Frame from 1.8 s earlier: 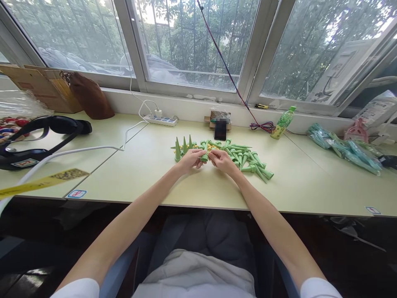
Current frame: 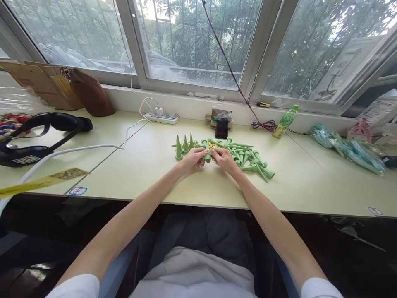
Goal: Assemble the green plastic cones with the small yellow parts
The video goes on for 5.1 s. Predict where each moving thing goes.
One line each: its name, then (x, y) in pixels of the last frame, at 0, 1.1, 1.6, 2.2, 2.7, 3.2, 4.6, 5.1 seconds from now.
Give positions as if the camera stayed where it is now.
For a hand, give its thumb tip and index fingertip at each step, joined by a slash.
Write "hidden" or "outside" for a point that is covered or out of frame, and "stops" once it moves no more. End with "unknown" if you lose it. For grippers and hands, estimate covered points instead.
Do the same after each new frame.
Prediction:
right hand: (209, 149)/(215, 160) (208, 155)/(218, 161) (209, 158)/(217, 163) (209, 158)/(217, 163) (206, 156)/(217, 162) (206, 154)/(217, 161) (211, 153)/(217, 162) (220, 144)/(224, 155)

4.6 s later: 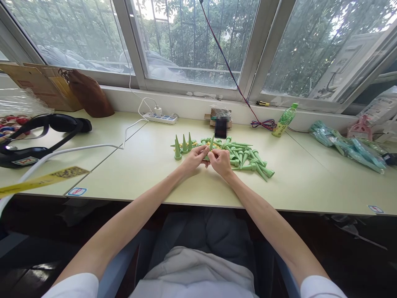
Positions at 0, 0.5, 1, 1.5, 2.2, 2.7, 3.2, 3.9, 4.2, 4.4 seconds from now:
green plastic cone: (209, 150) (204, 152) (205, 158) (205, 162) stops
small yellow part: hidden (215, 162) (215, 162) (213, 160) (214, 157) (210, 147) stops
left hand: (212, 149)/(211, 155) (212, 150)/(209, 156) (209, 157)/(210, 156) (208, 150)/(204, 159) (209, 150)/(201, 159) (209, 149)/(206, 156) stops
right hand: (211, 153)/(216, 161) (219, 143)/(224, 154) (216, 153)/(216, 155) (214, 159)/(215, 160) (215, 157)/(215, 160) (211, 149)/(211, 151) (210, 148)/(211, 152) (210, 147)/(211, 147) stops

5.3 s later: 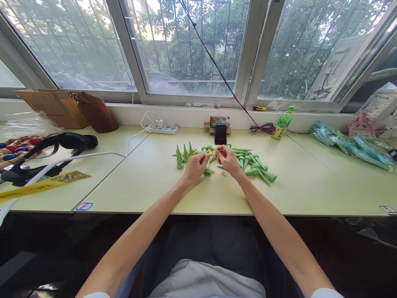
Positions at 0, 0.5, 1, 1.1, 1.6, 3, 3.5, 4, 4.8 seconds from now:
green plastic cone: (207, 170) (207, 167) (209, 166) (210, 165) (206, 157) stops
left hand: (210, 156)/(204, 165) (213, 166)/(212, 168) (216, 169)/(213, 171) (217, 169)/(214, 170) (212, 162)/(211, 156) stops
right hand: (214, 150)/(216, 153) (214, 151)/(216, 153) (214, 151)/(216, 153) (214, 151)/(216, 153) (219, 149)/(218, 151) (213, 154)/(212, 156) (212, 154)/(212, 156) stops

